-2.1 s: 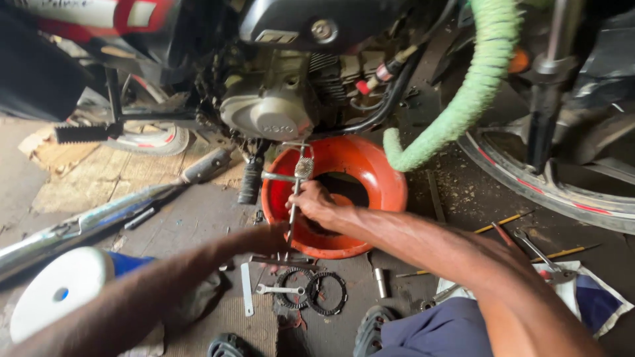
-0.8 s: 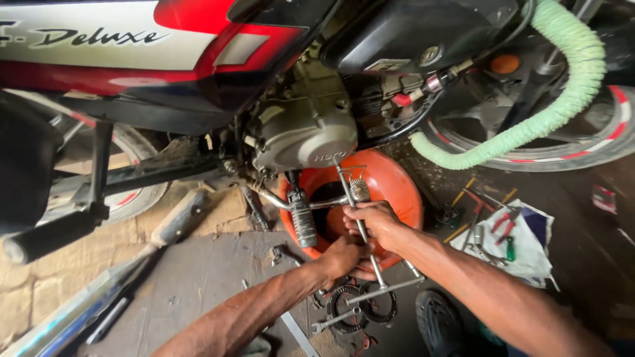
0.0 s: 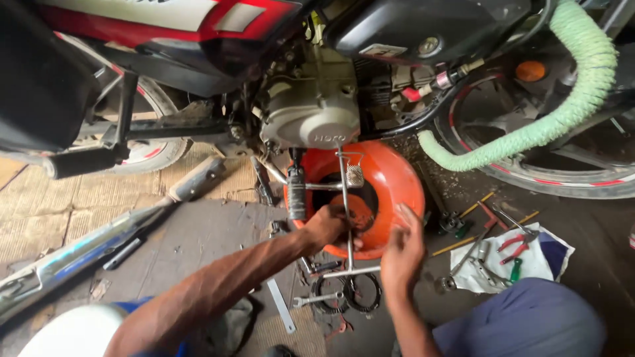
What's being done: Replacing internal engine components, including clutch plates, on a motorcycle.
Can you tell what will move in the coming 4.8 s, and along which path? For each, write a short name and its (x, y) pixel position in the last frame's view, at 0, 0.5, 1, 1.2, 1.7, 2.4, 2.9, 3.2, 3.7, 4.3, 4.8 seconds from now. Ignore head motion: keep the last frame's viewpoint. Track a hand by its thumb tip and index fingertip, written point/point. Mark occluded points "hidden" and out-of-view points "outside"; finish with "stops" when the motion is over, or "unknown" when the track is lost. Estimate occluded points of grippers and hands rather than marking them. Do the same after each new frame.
left hand: (352, 223)/(357, 223) (357, 208)/(356, 185) (356, 206)/(350, 176) (357, 204)/(353, 174) (356, 202)/(353, 172) (357, 199)/(350, 168) (359, 199)/(357, 172) (360, 199)/(352, 168) (359, 197)/(352, 167) (356, 194)/(354, 169) (358, 190)/(358, 166)
right hand: (385, 227)/(385, 208) (359, 257)/(362, 247) (370, 256)/(354, 253) (360, 257)/(377, 241) (361, 254)/(347, 246) (357, 258)/(373, 243) (369, 258)/(360, 250) (363, 271)/(371, 258) (370, 263)/(351, 255) (363, 269)/(356, 268) (362, 271)/(366, 263)

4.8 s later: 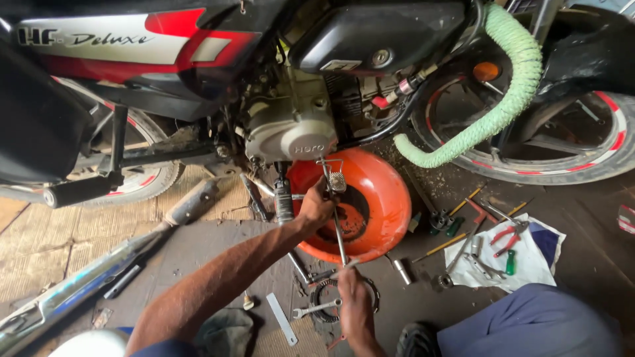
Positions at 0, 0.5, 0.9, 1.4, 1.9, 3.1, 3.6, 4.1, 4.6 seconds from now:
right hand: (350, 277)/(354, 270) (352, 266)/(341, 273) (357, 266)/(344, 265) (366, 265)/(351, 261) (362, 267)/(338, 268) (365, 268)/(358, 265) (345, 272)/(362, 259) (357, 268)/(350, 262) (359, 267)/(337, 268)

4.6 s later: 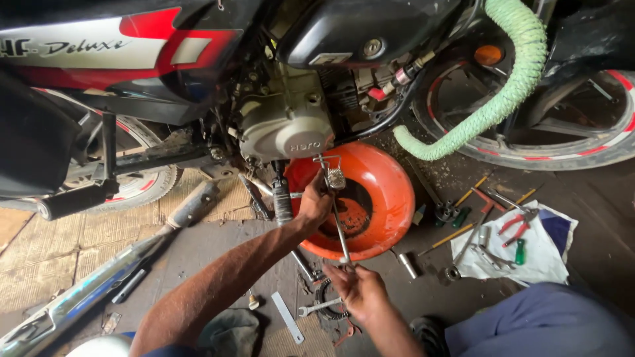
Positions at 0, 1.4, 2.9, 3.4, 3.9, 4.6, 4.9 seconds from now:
metal T-handle socket wrench: (333, 210) (329, 215) (316, 217) (322, 219) (318, 223) (322, 235) (319, 237)
left hand: (333, 194)/(326, 169) (328, 201)/(322, 171) (362, 272)/(340, 280) (363, 278)/(348, 279) (349, 294)/(332, 237) (359, 290)/(311, 252) (333, 289)/(313, 256)
right hand: (355, 266)/(333, 267) (334, 250)/(325, 245) (305, 320)/(295, 308) (280, 308)/(272, 291) (307, 269)/(301, 248) (323, 253)/(306, 241) (338, 235)/(313, 223)

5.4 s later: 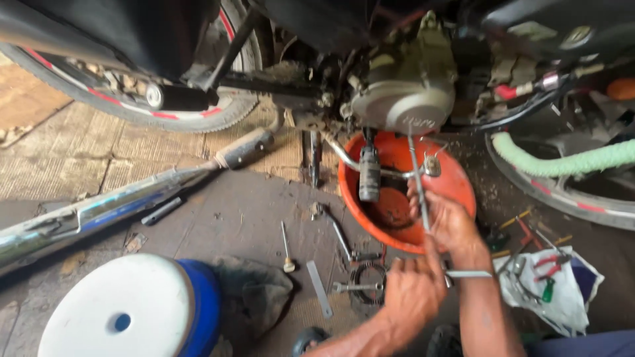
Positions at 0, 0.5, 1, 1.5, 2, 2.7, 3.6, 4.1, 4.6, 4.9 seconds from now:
metal T-handle socket wrench: (423, 203) (335, 215) (329, 199) (338, 199) (343, 201) (351, 197) (367, 194) (372, 197) (379, 197) (371, 202)
left hand: (428, 279)/(422, 239) (339, 279)/(330, 251) (324, 250)/(320, 226) (339, 258)/(332, 231) (354, 263)/(338, 234) (370, 259)/(352, 237) (364, 247)/(352, 234) (353, 278)/(326, 267) (411, 283)/(406, 258) (392, 284)/(357, 264)
right hand: (430, 199)/(411, 190) (344, 160)/(343, 156) (341, 143)/(349, 129) (340, 142)/(341, 137) (345, 143)/(344, 138) (335, 147)/(342, 137) (363, 219)/(339, 216) (352, 230)/(349, 225) (355, 249)/(338, 241) (353, 237)/(335, 241)

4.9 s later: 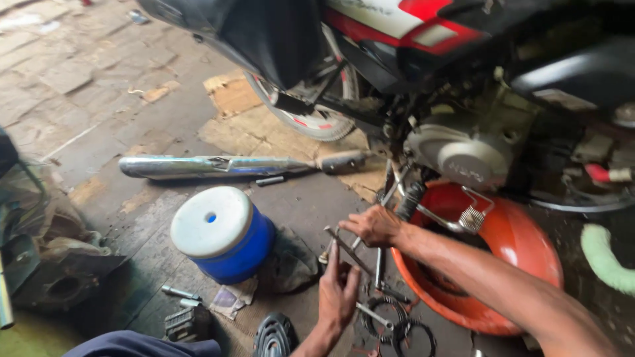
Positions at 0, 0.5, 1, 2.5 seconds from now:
left hand: (360, 275)/(341, 244) (357, 282)/(341, 252) (358, 271)/(353, 267) (346, 274)/(338, 250)
right hand: (356, 231)/(341, 226) (356, 223)/(349, 221) (358, 228)/(353, 228) (360, 216)/(353, 217)

